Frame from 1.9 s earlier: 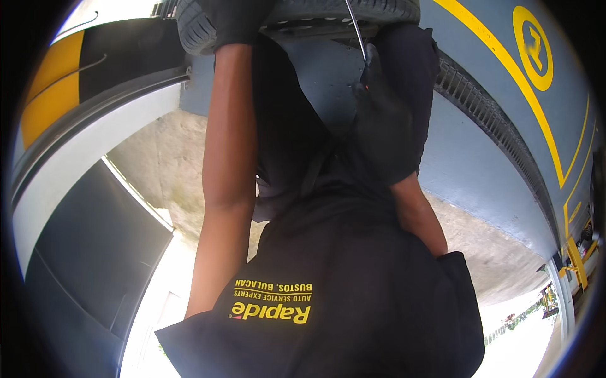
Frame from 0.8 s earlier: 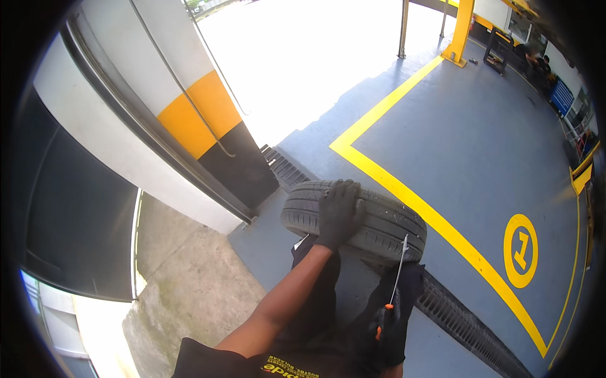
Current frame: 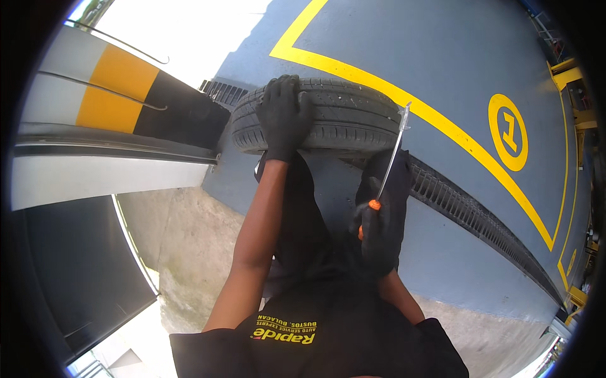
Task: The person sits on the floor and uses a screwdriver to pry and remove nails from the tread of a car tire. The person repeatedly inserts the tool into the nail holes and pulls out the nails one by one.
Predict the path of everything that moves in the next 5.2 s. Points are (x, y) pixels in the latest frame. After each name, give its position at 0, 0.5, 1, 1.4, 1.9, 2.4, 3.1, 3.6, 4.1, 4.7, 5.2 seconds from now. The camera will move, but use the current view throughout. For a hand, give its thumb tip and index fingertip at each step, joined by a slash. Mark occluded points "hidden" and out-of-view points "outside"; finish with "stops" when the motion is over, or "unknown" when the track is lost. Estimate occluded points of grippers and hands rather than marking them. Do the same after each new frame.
black car tire: (317, 118) (324, 116) (321, 115) (322, 113) (317, 117) (316, 124) (304, 116) (303, 124) (299, 121) (311, 115) (323, 129)
orange-and-black handled screwdriver tool: (383, 187) (355, 187) (359, 184) (354, 180) (361, 218) (369, 192) (376, 188) (349, 194) (358, 194) (356, 193) (369, 183)
left hand: (302, 94)/(297, 81) (301, 89)/(296, 75) (281, 86)/(279, 75) (284, 83)/(282, 72) (273, 82)/(273, 72) (307, 89)/(301, 81) (256, 73)/(258, 68) (248, 82)/(250, 78) (266, 82)/(266, 78) (289, 73)/(291, 70) (273, 90)/(300, 77)
right hand: (364, 205)/(368, 184) (356, 202)/(349, 194) (365, 194)/(348, 194) (351, 195)/(349, 195) (366, 231)/(351, 236) (369, 206)/(356, 206) (378, 200)/(365, 200) (349, 209)/(343, 207) (352, 211)/(345, 211) (348, 208)/(345, 209) (359, 198)/(356, 204)

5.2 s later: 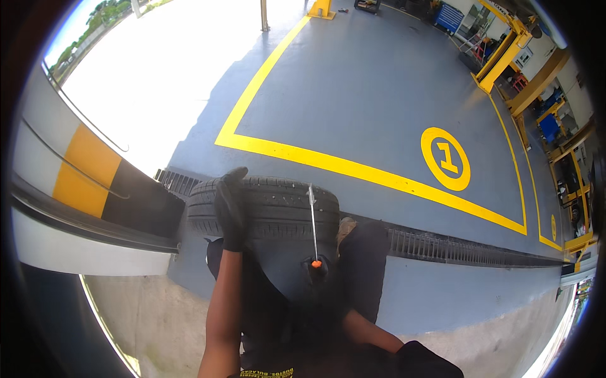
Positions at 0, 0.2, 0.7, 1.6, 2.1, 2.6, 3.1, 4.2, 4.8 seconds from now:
black car tire: (265, 212) (269, 216) (278, 220) (277, 238) (283, 238) (281, 240) (279, 238) (282, 242) (282, 237)
orange-and-black handled screwdriver tool: (315, 250) (317, 256) (324, 264) (327, 275) (332, 276) (318, 277) (334, 283) (313, 255) (332, 277)
left hand: (220, 182)/(241, 168) (218, 186)/(245, 168) (230, 194)/(239, 187) (239, 203)/(246, 197) (244, 201)/(250, 196) (247, 202)/(252, 197) (245, 202)/(249, 199) (291, 247)/(275, 226) (293, 248)/(278, 226)
right hand: (309, 264)/(309, 271) (309, 270)/(308, 277) (317, 277)/(315, 284) (326, 294)/(322, 294) (333, 295)/(330, 291) (314, 293)/(315, 289) (332, 301)/(326, 297) (323, 290)/(320, 279) (341, 297)/(338, 279)

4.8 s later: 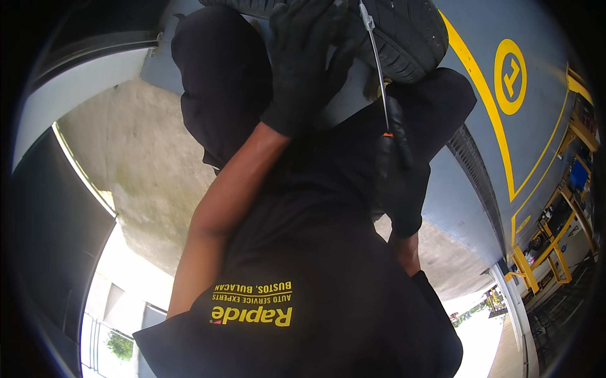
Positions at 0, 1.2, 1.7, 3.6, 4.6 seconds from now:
black car tire: (341, 17) (340, 9) (336, 5) outside outside
orange-and-black handled screwdriver tool: (384, 109) (393, 29) (388, 86) (387, 60) (376, 41)
left hand: (351, 41)/outside (348, 38)/outside outside outside outside
right hand: (386, 144)/(392, 117) (394, 52)/(392, 31) (380, 117)/(394, 89) (386, 92)/(389, 74) (390, 68)/(382, 59)

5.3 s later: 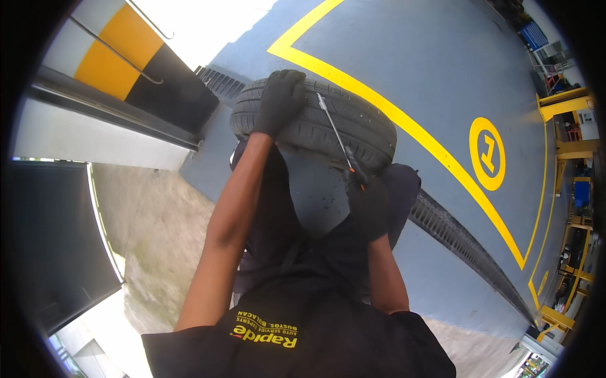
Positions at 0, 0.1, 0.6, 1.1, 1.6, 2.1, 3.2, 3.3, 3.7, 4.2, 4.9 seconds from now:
black car tire: (315, 122) (316, 123) (315, 123) (319, 122) (316, 117) (312, 122) (339, 115) (337, 113) (333, 113) (331, 114) (322, 109)
orange-and-black handled screwdriver tool: (347, 157) (348, 158) (353, 172) (356, 180) (339, 146) (385, 83) (416, 89) (419, 90) (422, 91) (423, 93) (417, 101)
left hand: (299, 84)/(303, 76) (296, 83)/(300, 75) (285, 86)/(291, 76) (297, 83)/(306, 73) (291, 82)/(299, 72) (294, 79)/(304, 74) (312, 91)/(321, 75) (303, 84)/(304, 67) (336, 135)/(351, 118) (293, 96)/(287, 76) (319, 102)/(322, 96)
right hand: (355, 179)/(354, 165) (352, 173)/(349, 159) (356, 190)/(355, 174) (361, 197)/(357, 191) (345, 161)/(345, 145) (382, 94)/(376, 91) (412, 93)/(405, 91) (415, 93)/(407, 92) (417, 91)/(411, 89) (420, 93)/(415, 91) (413, 98)/(409, 98)

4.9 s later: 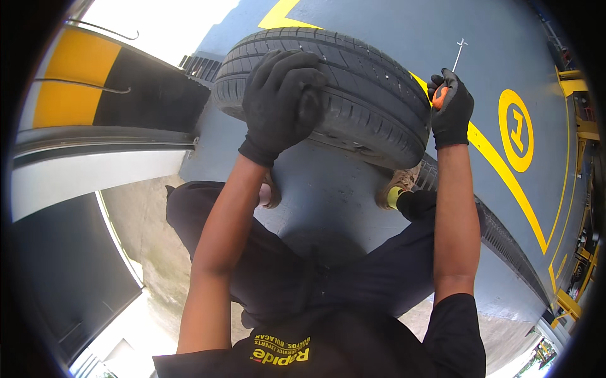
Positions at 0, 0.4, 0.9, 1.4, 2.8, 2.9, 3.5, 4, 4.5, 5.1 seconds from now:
black car tire: (324, 93) (299, 92) (296, 89) (298, 91) (303, 88) (302, 89) (298, 91) (297, 89) (289, 90) (284, 97)
orange-and-black handled screwdriver tool: (451, 76) (376, 99) (360, 133) (371, 146) (373, 154) (379, 149) (371, 146) (427, 99) (400, 74) (397, 79)
left hand: (316, 87)/(318, 77) (245, 72)/(254, 63) (255, 63)/(266, 52) (257, 62)/(270, 48) (233, 57)/(247, 47) (230, 57)/(244, 46) (218, 59)/(232, 48) (215, 60)/(225, 53) (250, 110)/(247, 100) (256, 115)/(265, 109)
right hand: (447, 72)/(440, 71) (380, 116)/(376, 97) (366, 162)/(361, 147) (379, 177)/(373, 164) (383, 179)/(377, 165) (385, 178)/(379, 160) (376, 171)/(372, 168) (421, 115)/(409, 98) (387, 76)/(384, 86) (391, 84)/(388, 91)

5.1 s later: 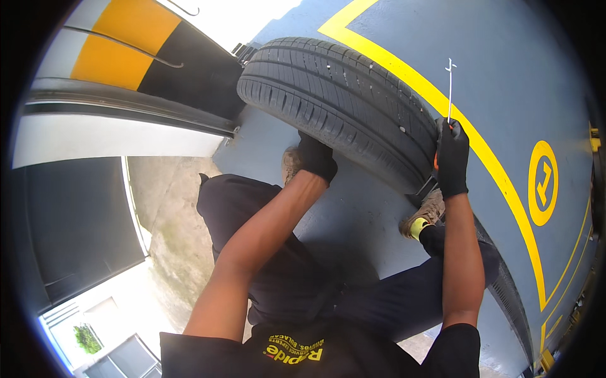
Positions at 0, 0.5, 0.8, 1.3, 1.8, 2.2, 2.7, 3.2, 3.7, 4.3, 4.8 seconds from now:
black car tire: (339, 109) (340, 108) (328, 109) (328, 113) (373, 122) (402, 135) (416, 154) (427, 161) (422, 162) (413, 154) (404, 155)
orange-and-black handled screwdriver tool: (449, 115) (446, 118) (439, 118) (429, 90) (444, 92) (497, 137) (466, 225) (462, 263) (457, 257) (448, 205) (433, 242)
left hand: (308, 120)/(317, 115) (313, 124)/(322, 115) (334, 135)/(335, 123) (325, 129)/(329, 115) (384, 154)/(390, 143) (335, 72)/(353, 74) (429, 105)/(426, 98) (441, 115)/(438, 100) (423, 107)/(424, 94) (388, 94)/(395, 84) (381, 81)/(387, 82)
right hand: (442, 119)/(438, 126) (439, 116)/(431, 125) (430, 124)/(426, 120) (417, 103)/(418, 101) (432, 101)/(445, 108) (489, 140)/(494, 133) (454, 244)/(471, 212) (448, 284)/(470, 254) (444, 276)/(458, 251) (450, 224)/(452, 191) (430, 270)/(443, 240)

